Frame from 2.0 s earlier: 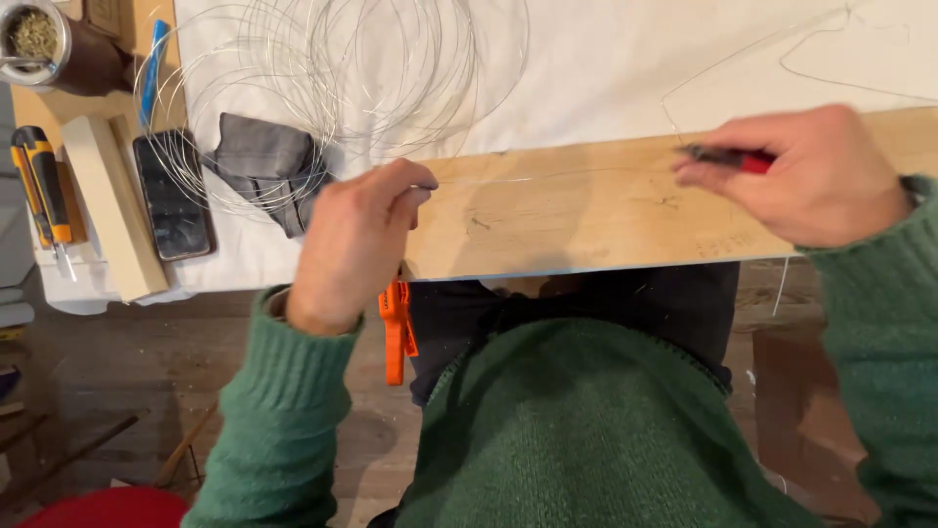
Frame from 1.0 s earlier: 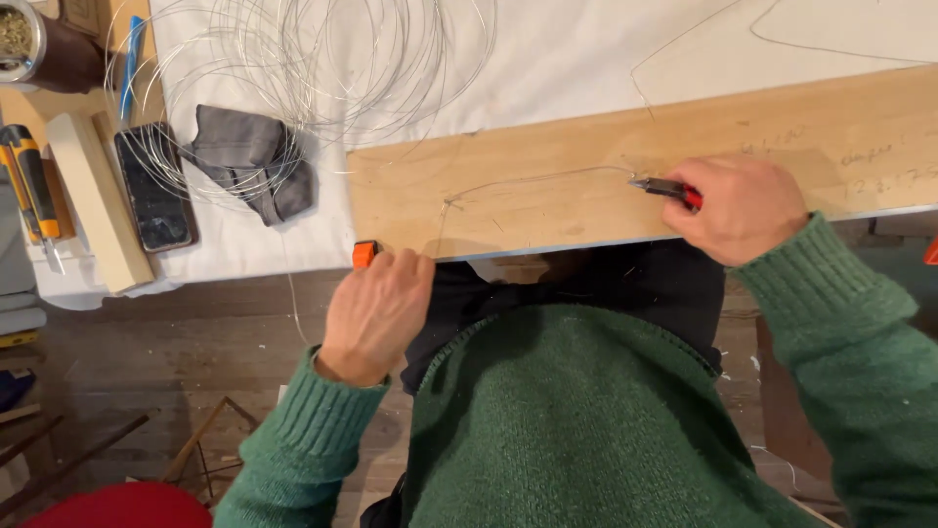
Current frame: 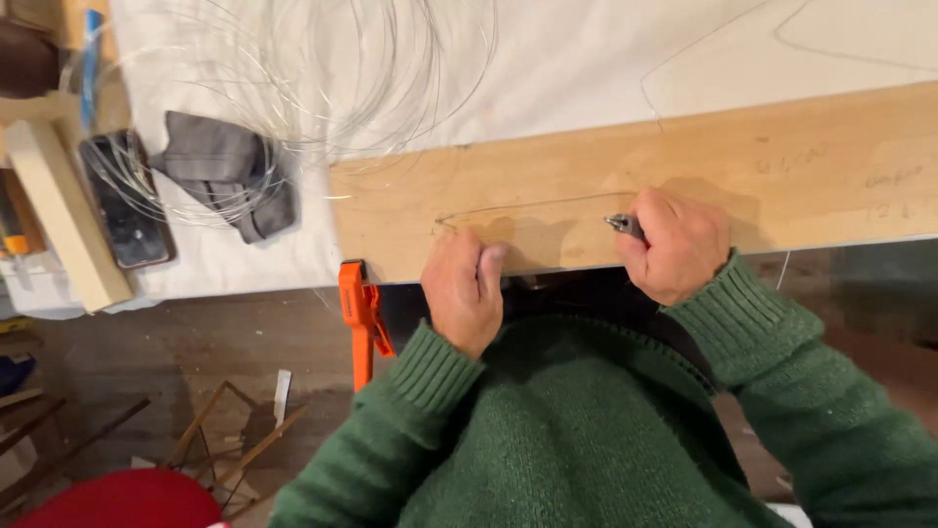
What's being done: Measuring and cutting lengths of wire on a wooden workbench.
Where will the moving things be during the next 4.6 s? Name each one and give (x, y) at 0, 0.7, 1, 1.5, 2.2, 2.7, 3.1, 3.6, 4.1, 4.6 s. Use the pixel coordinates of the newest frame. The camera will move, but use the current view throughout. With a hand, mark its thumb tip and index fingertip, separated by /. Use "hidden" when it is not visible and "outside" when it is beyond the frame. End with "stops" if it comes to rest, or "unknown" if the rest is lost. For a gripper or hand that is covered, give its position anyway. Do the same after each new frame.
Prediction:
red-handled wire cutters: (627, 226) (704, 221) (650, 346) (474, 259) (472, 251) (576, 313) (670, 254) (637, 238) (612, 178) (690, 211)
loose coil of silver wire: (293, 88) (260, 97) (251, 124) (214, 145) (251, 151) (241, 136) (274, 100) (296, 81) (268, 84) (286, 64)
bent length of silver wire: (539, 202) (530, 199) (520, 214) (501, 214) (502, 217) (516, 213) (536, 190) (548, 196) (518, 193) (557, 167)
left hand: (500, 250)/(491, 262) (481, 284)/(470, 281) (458, 297)/(452, 289) (449, 308)/(443, 296) (447, 314)/(441, 303) (378, 274)/(392, 258) (396, 242)/(405, 238) (447, 295)/(446, 302) (436, 271)/(449, 249) (432, 224)/(448, 188)
right hand: (625, 224)/(643, 223) (678, 220)/(689, 197) (653, 317)/(630, 320) (477, 287)/(509, 301) (464, 269)/(491, 272) (570, 329)/(577, 326) (637, 265)/(642, 263) (620, 246)/(625, 233) (603, 176)/(623, 175) (674, 194)/(696, 200)

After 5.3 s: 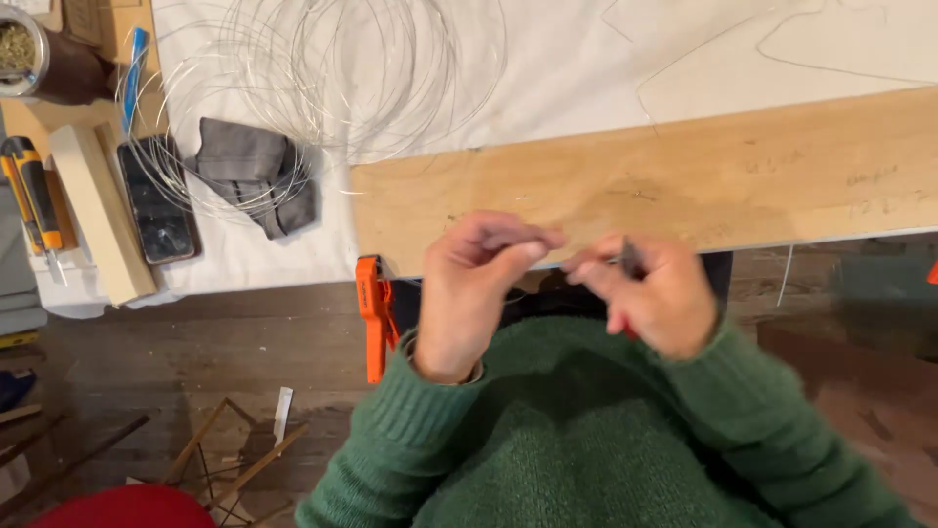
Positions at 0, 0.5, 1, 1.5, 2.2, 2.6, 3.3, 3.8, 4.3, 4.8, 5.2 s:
red-handled wire cutters: (630, 267) (623, 276) (630, 279) (661, 292) (691, 193) (651, 226) (640, 246) (630, 234) (612, 248) (825, 339) (684, 390)
loose coil of silver wire: (308, 85) (309, 96) (320, 96) (294, 101) (300, 103) (301, 110) (300, 118) (322, 103) (312, 109) (324, 118) (295, 121)
bent length of silver wire: hidden (524, 309) (531, 285) (541, 279) (536, 212) (536, 207) (538, 219) (539, 203) (533, 194) (551, 221) (476, 222)
left hand: (526, 246)/(525, 228) (475, 252)/(488, 231) (491, 286)/(439, 213) (397, 255)/(415, 245) (414, 240)/(421, 231) (414, 260)/(427, 234) (447, 268)/(421, 255) (483, 277)/(434, 260) (477, 279)/(441, 273) (453, 261)/(438, 265) (479, 258)/(469, 259)
right hand: (600, 257)/(591, 257) (584, 279)/(573, 283) (600, 251)/(590, 249) (715, 237)/(648, 308) (676, 202)/(674, 175) (656, 242)/(665, 221) (630, 247)/(645, 240) (600, 217)/(639, 231) (589, 232)/(629, 241) (798, 282)/(795, 286) (659, 402)/(640, 346)

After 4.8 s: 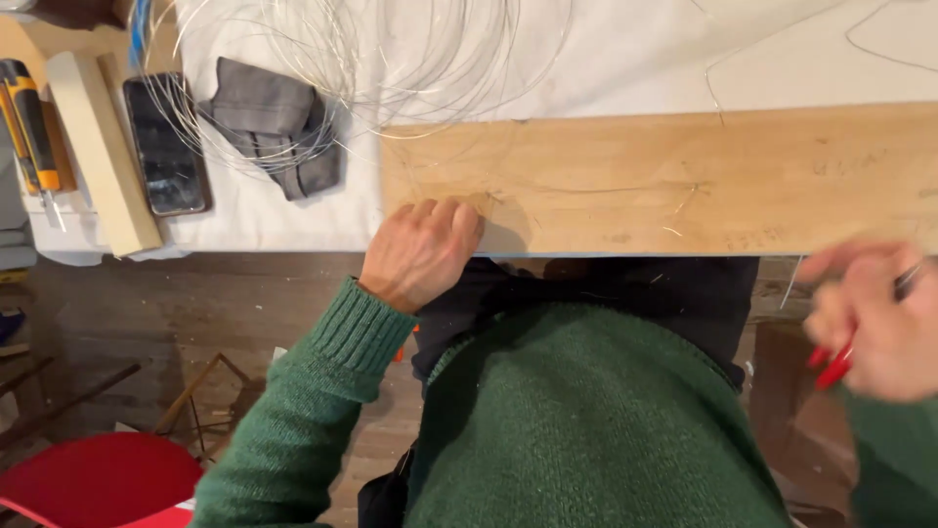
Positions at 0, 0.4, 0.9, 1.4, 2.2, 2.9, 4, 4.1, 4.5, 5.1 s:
red-handled wire cutters: (865, 330) (705, 375) (678, 320) (526, 219) (563, 218) (583, 241) hidden hidden outside hidden
loose coil of silver wire: (344, 62) (316, 60) (314, 50) (302, 67) (315, 51) (322, 44) (326, 38) (336, 36) (347, 34) (261, 16)
bent length of silver wire: (594, 189) (519, 181) (503, 151) (554, 142) (660, 120) outside stops
left hand: (475, 229)/(460, 232) (508, 226)/(498, 227) (495, 221)/(507, 206) (490, 229)/(493, 216) (489, 227)/(494, 218) (488, 234)/(494, 221) (458, 212)/(456, 200) (455, 209)/(455, 198) (443, 186)/(442, 174) (314, 77)/(315, 70)
right hand: (842, 270)/(836, 274) (678, 386)/(660, 327) (648, 333)/(628, 334) (517, 239)/(533, 232) (554, 233)/(548, 207) (560, 214)/(542, 224) unknown

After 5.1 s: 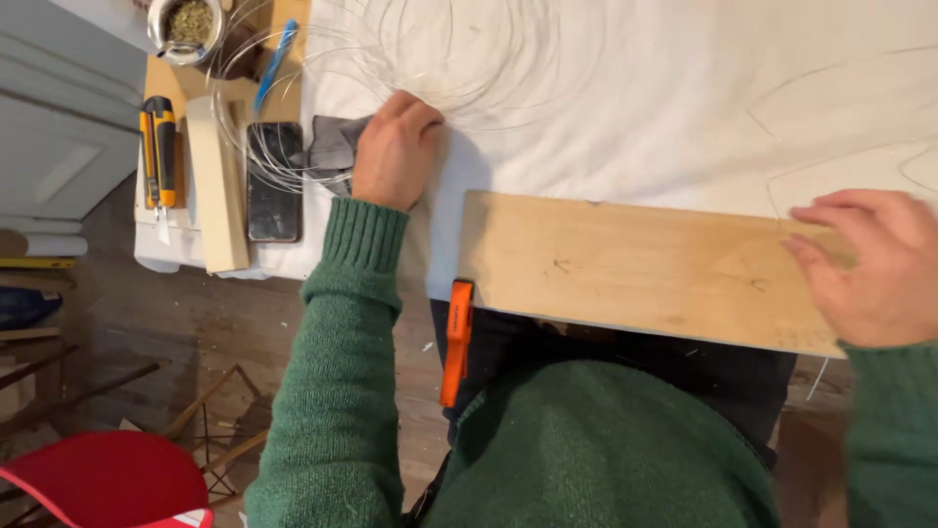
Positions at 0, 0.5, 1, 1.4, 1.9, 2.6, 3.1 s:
loose coil of silver wire: (403, 70) (389, 63) (429, 88) (433, 88) (428, 82) (420, 82) (424, 74)
left hand: (431, 125)/(433, 120) (435, 250)/(447, 232) (479, 292)/(489, 265) (377, 197)/(387, 175) (341, 181)/(329, 165) (348, 191)/(336, 170) (348, 193)/(338, 170)
right hand: (788, 238)/(805, 219) (601, 164)/(602, 143) (521, 228)/(511, 224) (525, 222)/(521, 204) (471, 191)/(472, 172) (474, 202)/(470, 183) (472, 214)/(485, 206)

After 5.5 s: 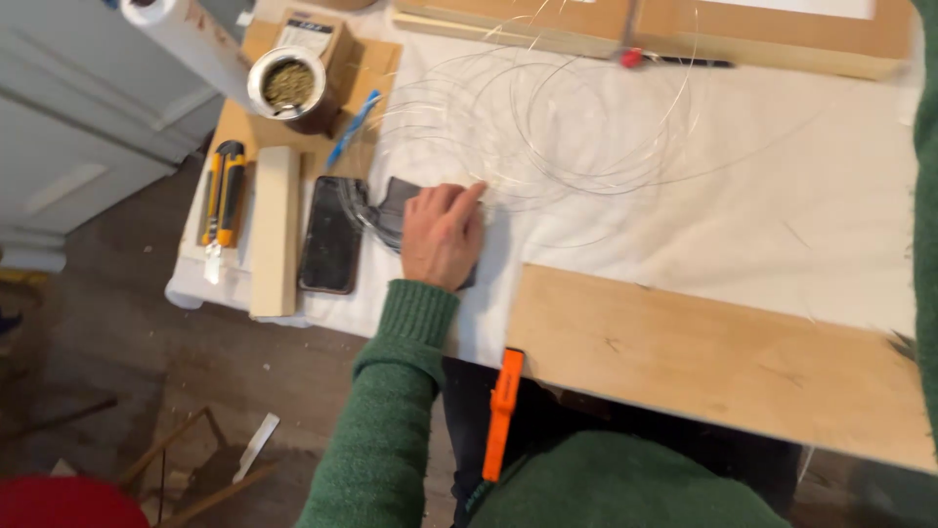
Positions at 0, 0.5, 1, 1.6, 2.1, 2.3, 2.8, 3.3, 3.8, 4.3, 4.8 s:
loose coil of silver wire: (520, 129) (639, 187) (696, 237) (654, 204) (602, 198) (578, 195) (549, 192) (519, 189) (534, 198) (559, 202) (553, 193)
left hand: (476, 211)/(482, 187) (557, 221)/(561, 193) (727, 98)/(727, 72) (702, 103)/(699, 100) unknown

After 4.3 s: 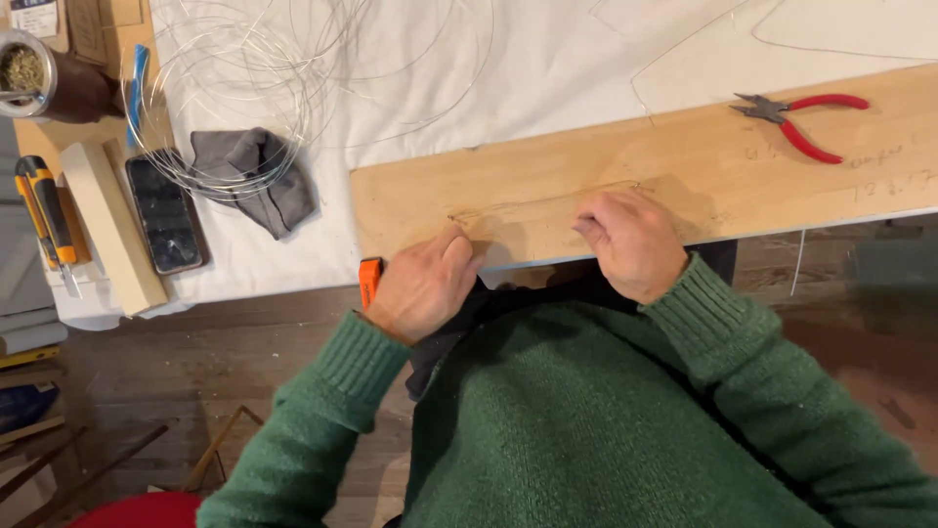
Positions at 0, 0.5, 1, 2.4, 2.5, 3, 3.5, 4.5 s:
red-handled wire cutters: (794, 119) (794, 119) (794, 119) (794, 119) (794, 119) (794, 119) (794, 119) (845, 154)
loose coil of silver wire: (271, 88) (274, 82) (278, 91) (284, 90) (287, 90) (285, 86) (278, 94) (239, 117)
left hand: (478, 262)/(461, 261) (477, 233)/(473, 246) (490, 244)/(480, 255) (439, 217)/(423, 235) (440, 218)/(425, 236) (493, 267)/(453, 256) (473, 267)/(443, 271) (433, 276)/(431, 282)
right hand: (573, 224)/(586, 219) (573, 211)/(591, 211) (581, 221)/(599, 216) (599, 212)/(617, 209) (598, 212)/(617, 209) (598, 215)/(615, 211) (601, 211)/(615, 210) (850, 118)/(820, 138)

